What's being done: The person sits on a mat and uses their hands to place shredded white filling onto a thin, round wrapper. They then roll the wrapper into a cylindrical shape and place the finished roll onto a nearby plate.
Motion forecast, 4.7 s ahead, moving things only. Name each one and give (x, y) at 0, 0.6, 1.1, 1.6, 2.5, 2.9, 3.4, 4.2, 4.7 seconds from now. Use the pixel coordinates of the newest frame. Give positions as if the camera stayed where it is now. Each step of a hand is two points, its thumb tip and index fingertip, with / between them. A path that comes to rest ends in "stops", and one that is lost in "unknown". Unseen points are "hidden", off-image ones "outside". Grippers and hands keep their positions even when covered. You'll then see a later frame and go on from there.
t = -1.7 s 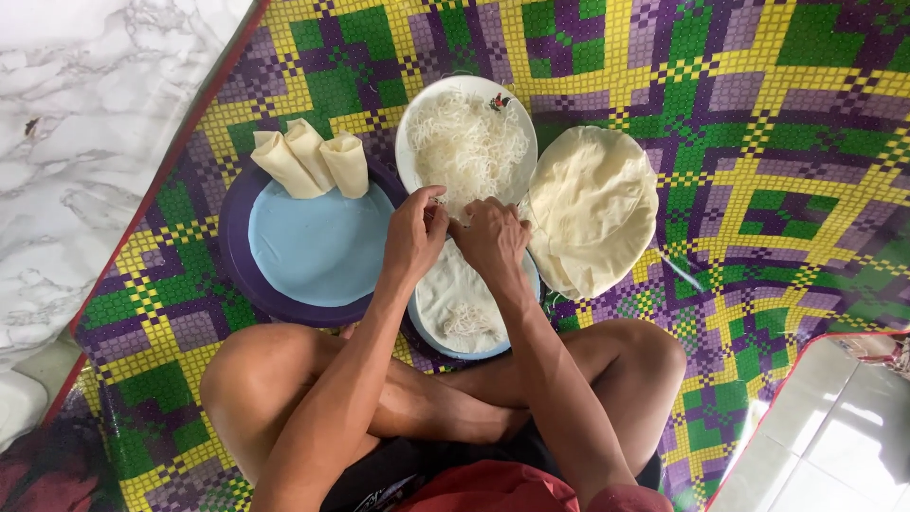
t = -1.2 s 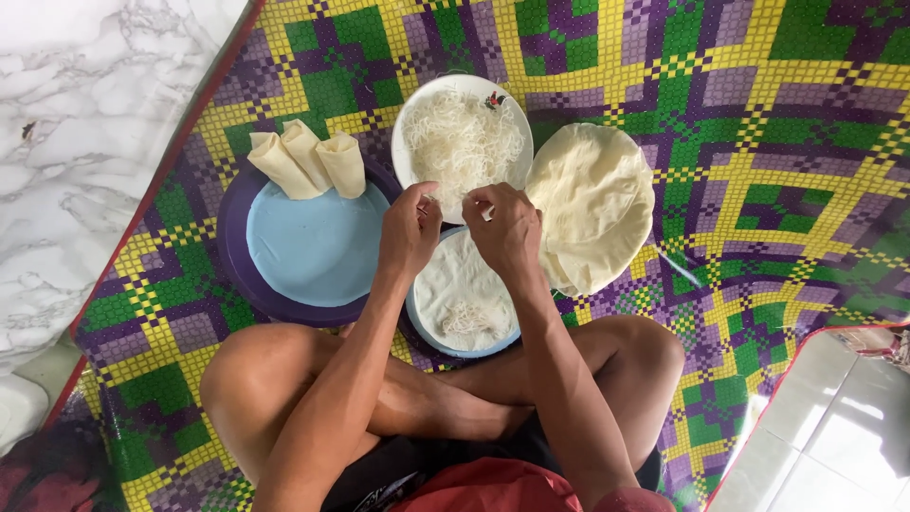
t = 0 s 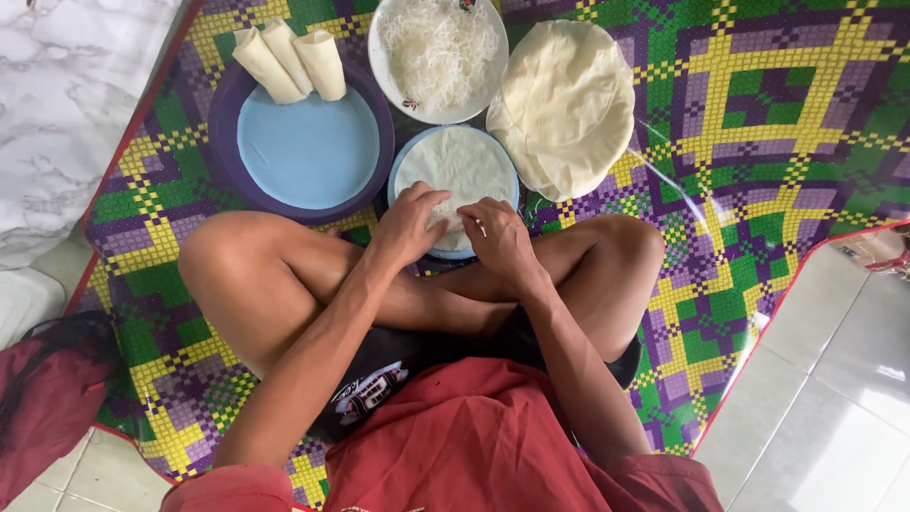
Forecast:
left hand: (444, 217)/(452, 194) (447, 220)/(444, 216) (445, 227)/(441, 214) (443, 232)/(443, 211) (444, 234)/(442, 212) (442, 229)/(442, 214) (441, 230)/(441, 217) (440, 228)/(438, 204) (441, 232)/(442, 217)
right hand: (463, 218)/(458, 214) (474, 223)/(474, 220) (488, 225)/(482, 211) (482, 232)/(475, 216) (476, 231)/(469, 215) (473, 231)/(465, 214) (481, 229)/(471, 214) (487, 230)/(485, 202) (478, 232)/(473, 210)

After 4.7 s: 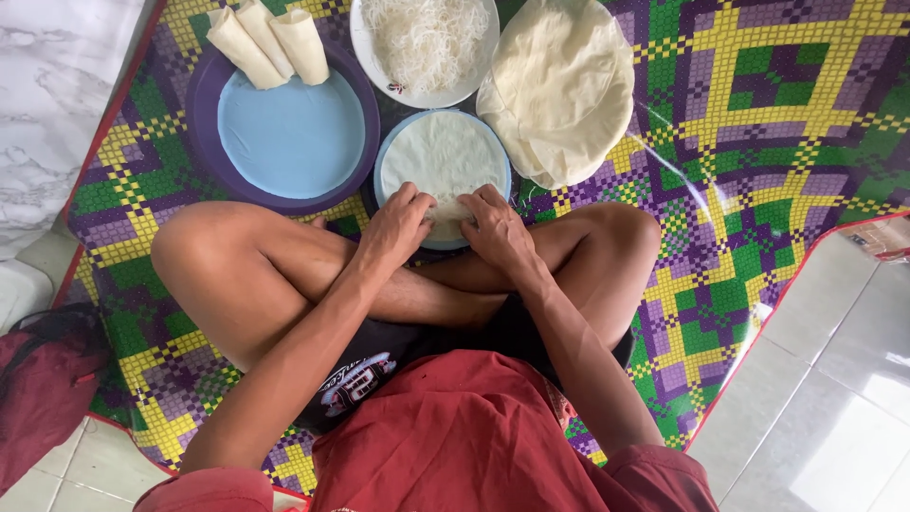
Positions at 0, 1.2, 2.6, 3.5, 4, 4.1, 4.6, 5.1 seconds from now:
left hand: (429, 222)/(429, 206) (404, 210)/(410, 200) (425, 222)/(421, 210) (429, 223)/(426, 203) (446, 213)/(430, 184) (444, 212)/(426, 182) (431, 205)/(426, 198) (436, 200)/(428, 208)
right hand: (467, 221)/(461, 199) (499, 218)/(490, 203) (465, 223)/(460, 202) (470, 222)/(465, 191) (481, 214)/(466, 183) (480, 214)/(467, 183) (473, 203)/(473, 191) (472, 197)/(470, 199)

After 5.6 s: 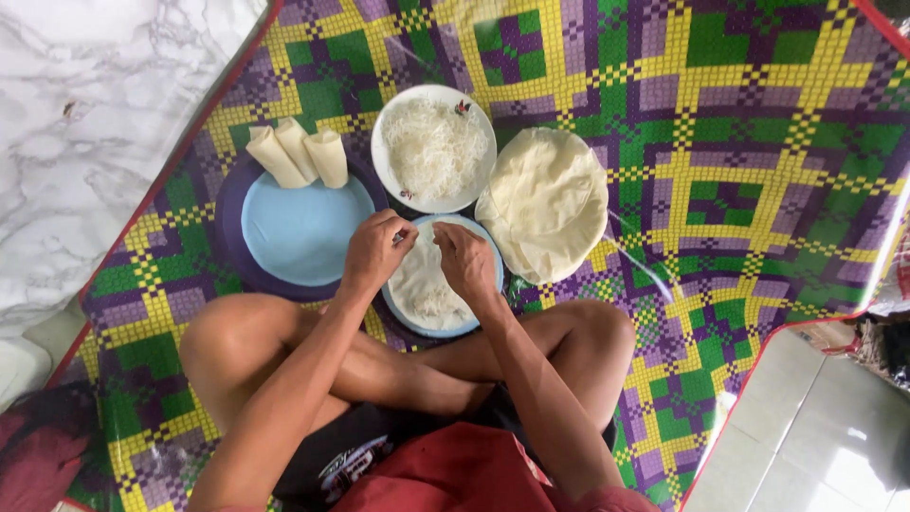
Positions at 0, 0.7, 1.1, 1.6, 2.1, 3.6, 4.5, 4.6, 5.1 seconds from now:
left hand: (416, 231)/(411, 236) (401, 194)/(409, 183) (444, 187)/(431, 154) (414, 178)/(416, 170) (443, 198)/(440, 149) (444, 305)/(448, 296) (436, 316)/(433, 297) stops
right hand: (439, 229)/(435, 229) (442, 179)/(440, 180) (448, 173)/(443, 170) (493, 163)/(489, 165) (462, 172)/(457, 175) (461, 313)/(460, 302) (476, 310)/(473, 294) (460, 321)/(459, 295) (461, 324)/(459, 297)

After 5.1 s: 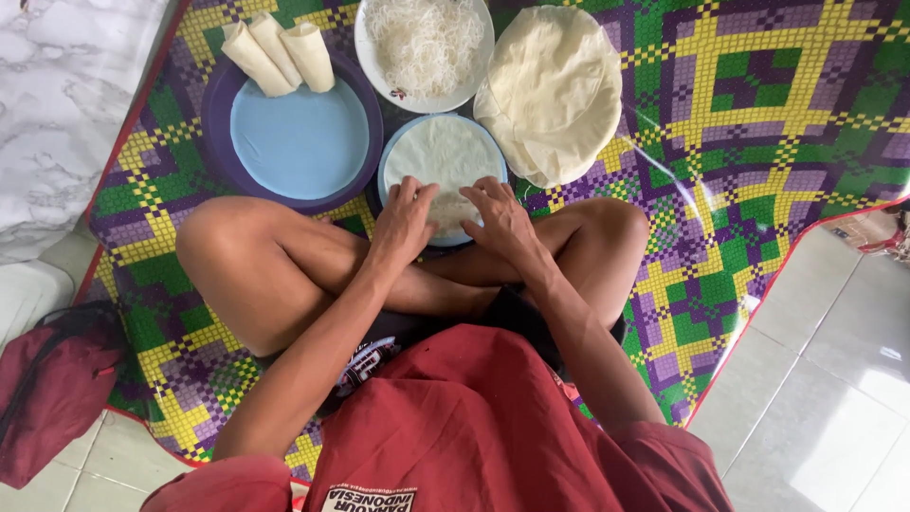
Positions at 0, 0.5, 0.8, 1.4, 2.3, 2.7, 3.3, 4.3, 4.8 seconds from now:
left hand: (436, 224)/(432, 201) (434, 227)/(432, 202) (431, 223)/(433, 210) (437, 219)/(433, 199) (432, 225)/(427, 204) (421, 207)/(418, 188) (427, 214)/(421, 193) (427, 212)/(429, 181) (422, 204)/(424, 173)
right hand: (465, 226)/(462, 198) (470, 224)/(464, 200) (469, 220)/(461, 205) (456, 223)/(454, 194) (455, 218)/(460, 191) (484, 210)/(480, 183) (486, 208)/(470, 191) (479, 201)/(468, 189) (476, 191)/(472, 200)

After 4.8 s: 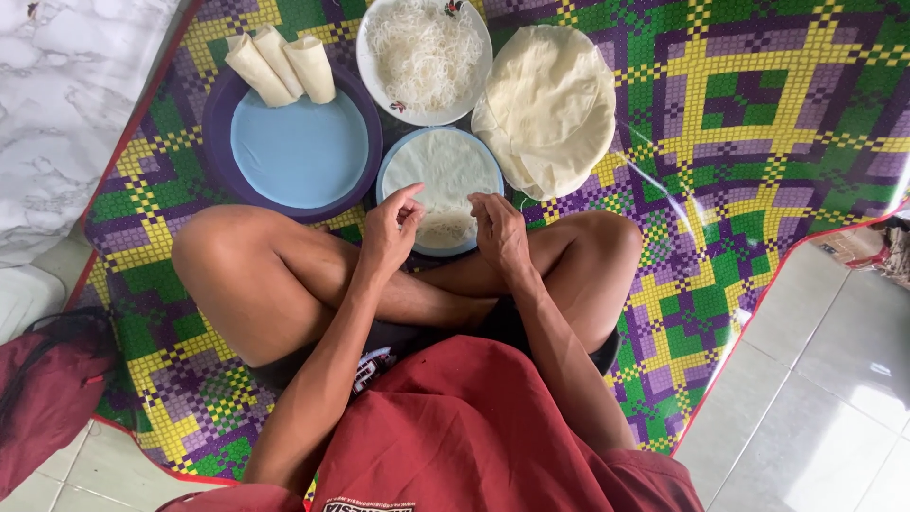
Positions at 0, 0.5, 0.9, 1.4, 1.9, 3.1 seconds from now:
left hand: (420, 214)/(422, 184) (410, 216)/(406, 165) (402, 212)/(400, 162) (402, 209)/(407, 170) (407, 205)/(417, 175) (441, 216)/(444, 210)
right hand: (473, 201)/(470, 210) (422, 207)/(421, 200) (429, 201)/(432, 205) (452, 216)/(448, 213) (469, 217)/(455, 215) (465, 217)/(455, 187)

